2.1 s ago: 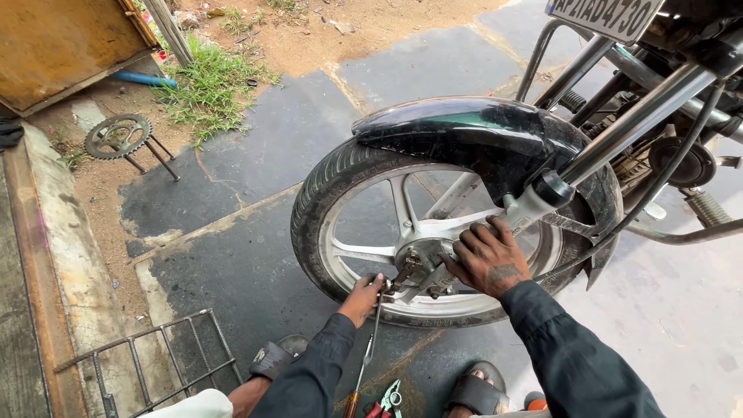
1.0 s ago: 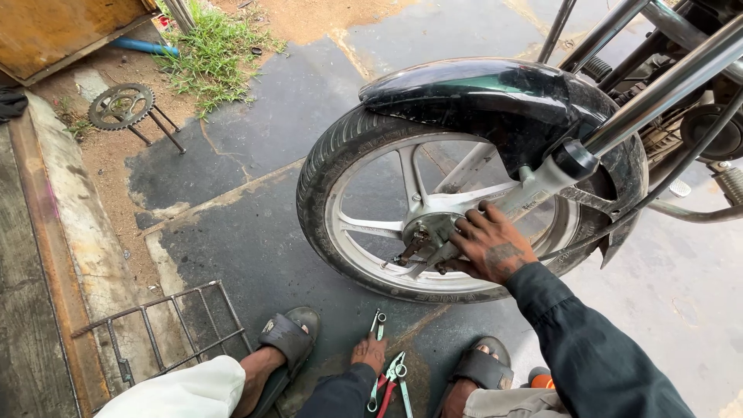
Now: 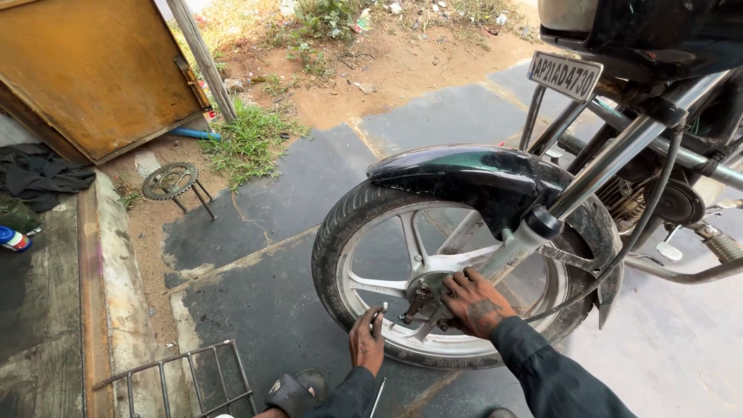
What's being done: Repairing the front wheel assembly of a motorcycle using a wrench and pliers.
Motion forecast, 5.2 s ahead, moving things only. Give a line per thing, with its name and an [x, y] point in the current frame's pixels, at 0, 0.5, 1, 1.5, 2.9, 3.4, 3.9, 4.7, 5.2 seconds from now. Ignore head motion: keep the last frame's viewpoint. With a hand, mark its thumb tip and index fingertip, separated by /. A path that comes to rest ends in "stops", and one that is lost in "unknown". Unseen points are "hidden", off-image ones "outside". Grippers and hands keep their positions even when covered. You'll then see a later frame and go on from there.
long silver ring spanner: [376, 329] [379, 361] [387, 356] [390, 336] hidden hidden [388, 353] [367, 376] [392, 377]
left hand: [378, 316]/[377, 307] [399, 314]/[396, 311] [405, 317]/[397, 313] [396, 330]/[390, 311] unknown

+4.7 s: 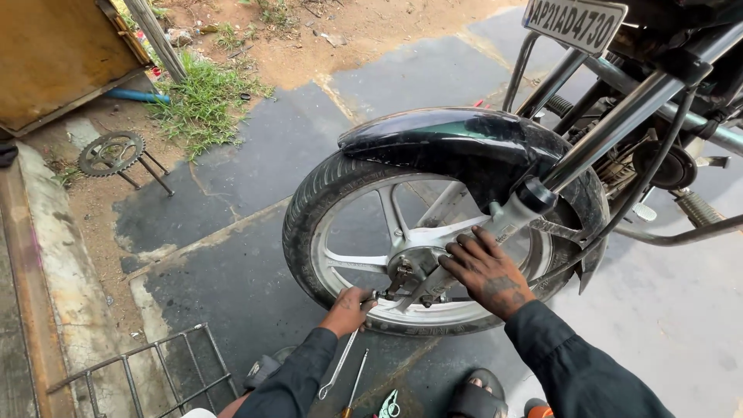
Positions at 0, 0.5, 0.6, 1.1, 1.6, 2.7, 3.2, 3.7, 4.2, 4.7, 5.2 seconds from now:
long silver ring spanner: [346, 348] [372, 344] [376, 329] [367, 333] [375, 331] [382, 334] [359, 333] [372, 339] [367, 336] [367, 319] [356, 345]
left hand: [374, 302]/[370, 295] [386, 301]/[384, 286] [387, 302]/[385, 285] [384, 297]/[383, 290] [391, 302]/[386, 293] [394, 303]/[392, 293] [371, 301]/[373, 281] [386, 301]/[385, 288] [379, 305]/[388, 281] [387, 302]/[386, 287] [380, 299]/[376, 291]
right hand: [463, 271]/[443, 254] [473, 273]/[447, 254] [472, 272]/[448, 254] [475, 278]/[449, 257] [478, 281]/[451, 258] [480, 282]/[452, 259] [477, 283]/[449, 259] [476, 281]/[448, 258] stops

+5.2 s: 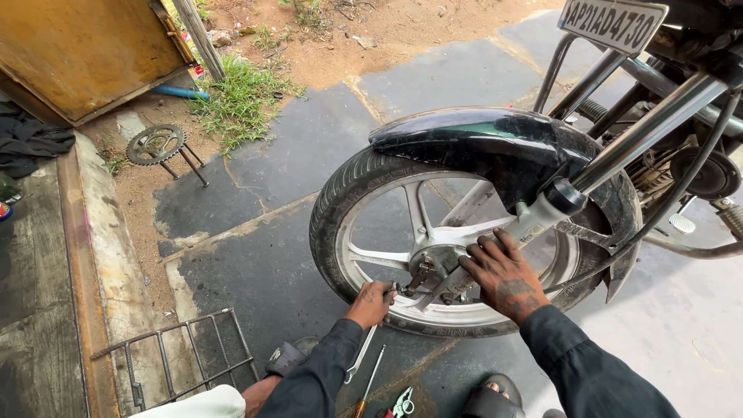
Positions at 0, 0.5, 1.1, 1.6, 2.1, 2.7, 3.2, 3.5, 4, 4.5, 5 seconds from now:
long silver ring spanner: [369, 337] [385, 340] [376, 339] [385, 332] [395, 321] [382, 338] [391, 330] [395, 319] [390, 331] [390, 327] [373, 323]
left hand: [395, 295]/[392, 287] [402, 301]/[401, 284] [386, 297]/[391, 287] [402, 291]/[400, 289] [403, 302]/[403, 284] [399, 295]/[392, 289] [404, 299]/[399, 287] [407, 299]/[406, 280] [403, 289]/[400, 288] [402, 296]/[399, 281] [387, 292]/[388, 280]

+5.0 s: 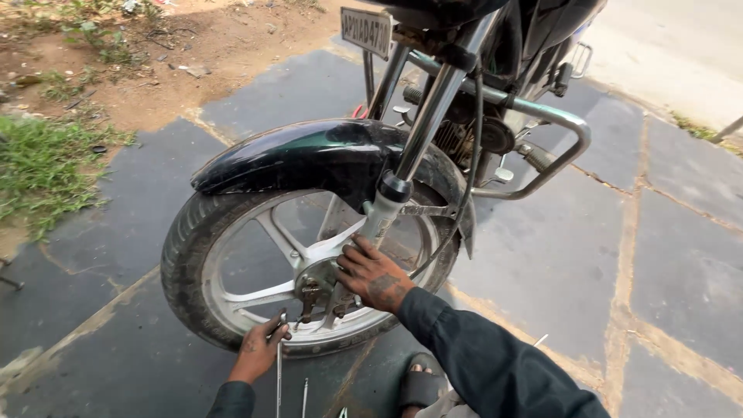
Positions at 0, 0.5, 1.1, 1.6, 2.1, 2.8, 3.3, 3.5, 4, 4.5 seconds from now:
long silver ring spanner: [280, 366] [291, 376] [287, 364] [275, 384] [299, 375] [291, 381] [307, 370] [298, 381] [286, 374] [277, 376]
left hand: [284, 328]/[283, 315] [298, 321]/[295, 325] [285, 333]/[283, 322] [292, 332]/[289, 330] [298, 330]/[294, 317] [285, 331]/[281, 320] [302, 325]/[295, 321] [302, 331]/[297, 315] [286, 333]/[282, 313] [298, 323]/[298, 322]

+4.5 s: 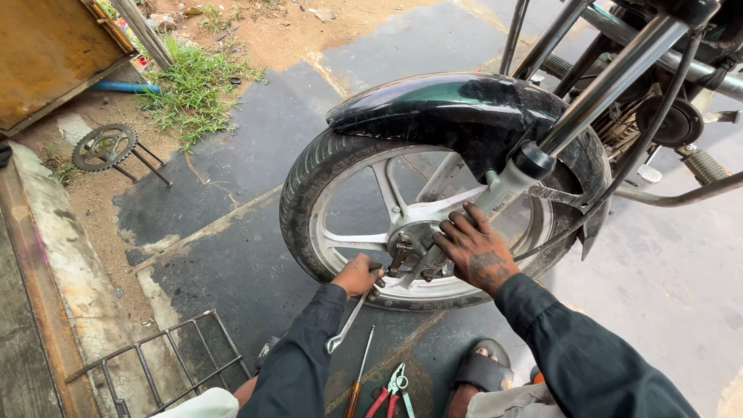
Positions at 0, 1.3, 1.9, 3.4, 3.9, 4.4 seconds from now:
long silver ring spanner: [354, 311] [363, 309] [361, 304] [369, 312] [378, 301] [371, 316]

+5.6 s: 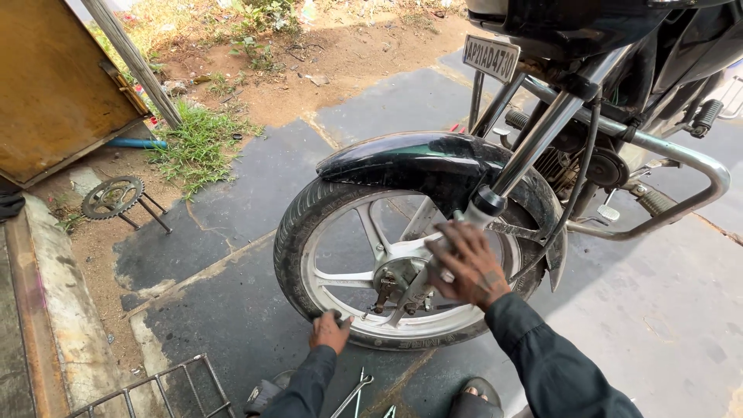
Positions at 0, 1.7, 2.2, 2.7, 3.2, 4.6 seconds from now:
right hand: [438, 269]/[431, 238] [447, 238]/[514, 201] [444, 244]/[505, 204] [450, 246]/[500, 200] [449, 249]/[486, 200] [452, 249]/[483, 198]

